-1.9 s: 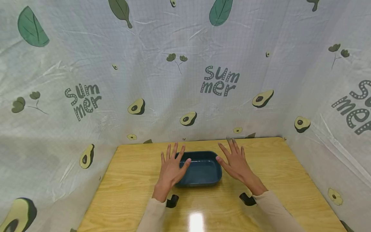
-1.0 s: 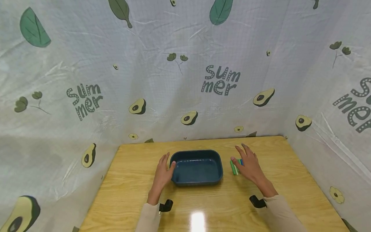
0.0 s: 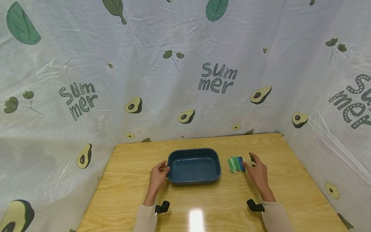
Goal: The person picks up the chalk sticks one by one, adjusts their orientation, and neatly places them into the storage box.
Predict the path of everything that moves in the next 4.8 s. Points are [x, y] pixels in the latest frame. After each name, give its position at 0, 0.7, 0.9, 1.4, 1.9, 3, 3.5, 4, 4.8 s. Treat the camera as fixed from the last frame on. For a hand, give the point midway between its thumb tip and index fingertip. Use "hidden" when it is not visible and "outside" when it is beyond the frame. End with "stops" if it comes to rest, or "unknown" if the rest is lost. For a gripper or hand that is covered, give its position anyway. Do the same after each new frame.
pale yellow-green chalk stick: [244, 161] [244, 161] [244, 161] [244, 161] [244, 163] [246, 164] [242, 160] [232, 156] [210, 156]
right hand: [244, 157] [246, 161] [246, 162] [245, 163] [245, 163] [245, 162] [241, 156] [232, 153] [209, 153]

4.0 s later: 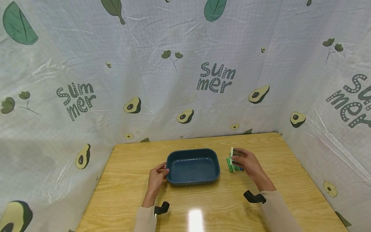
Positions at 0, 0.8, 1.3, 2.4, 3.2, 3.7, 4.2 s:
pale yellow-green chalk stick: [231, 155] [209, 156] [196, 160] [180, 170] [174, 174] stops
right hand: [231, 152] [208, 153] [195, 157] [178, 167] [180, 164] [193, 158] [214, 154]

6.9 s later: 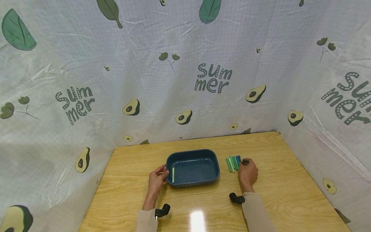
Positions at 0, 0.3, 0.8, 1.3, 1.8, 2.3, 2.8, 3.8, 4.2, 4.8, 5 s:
dark green chalk stick: [240, 160] [240, 161] [242, 160] [242, 158] [241, 158] [234, 158] [226, 155] [198, 159] [190, 164] [183, 170] [183, 172]
right hand: [240, 161] [240, 161] [242, 161] [241, 157] [240, 156] [234, 156] [226, 153] [197, 157] [189, 161] [182, 167] [180, 168]

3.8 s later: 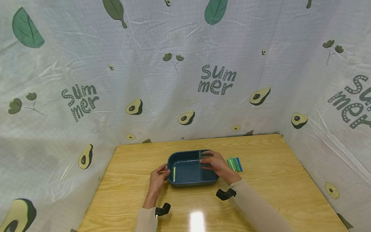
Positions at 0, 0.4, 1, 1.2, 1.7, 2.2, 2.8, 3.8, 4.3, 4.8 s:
dark green chalk stick: [200, 159] [192, 163] [185, 169] [184, 171] [183, 174] stops
right hand: [199, 157] [191, 161] [183, 166] [182, 168] [180, 170] [183, 166] [195, 156] [223, 154] [236, 157] [242, 160]

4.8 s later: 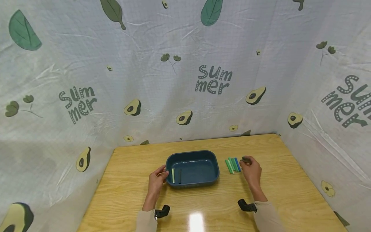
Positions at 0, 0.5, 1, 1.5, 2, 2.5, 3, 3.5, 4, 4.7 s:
blue chalk stick: [238, 164] [238, 164] [238, 164] [236, 161] [236, 162] [238, 161] [236, 162] [237, 162] [237, 161] [223, 158]
right hand: [239, 159] [238, 160] [238, 163] [237, 163] [236, 163] [237, 162] [235, 162] [235, 160] [235, 157] [222, 154]

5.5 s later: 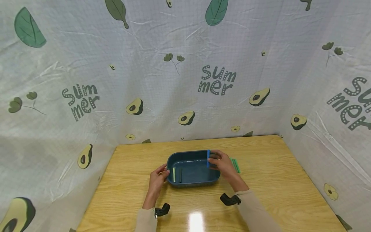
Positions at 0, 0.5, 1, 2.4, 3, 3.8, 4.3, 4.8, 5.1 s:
blue chalk stick: [208, 159] [198, 161] [191, 166] [183, 174] stops
right hand: [207, 155] [196, 157] [189, 162] [185, 166] [195, 161] [225, 157] [236, 157] [242, 159] [244, 161]

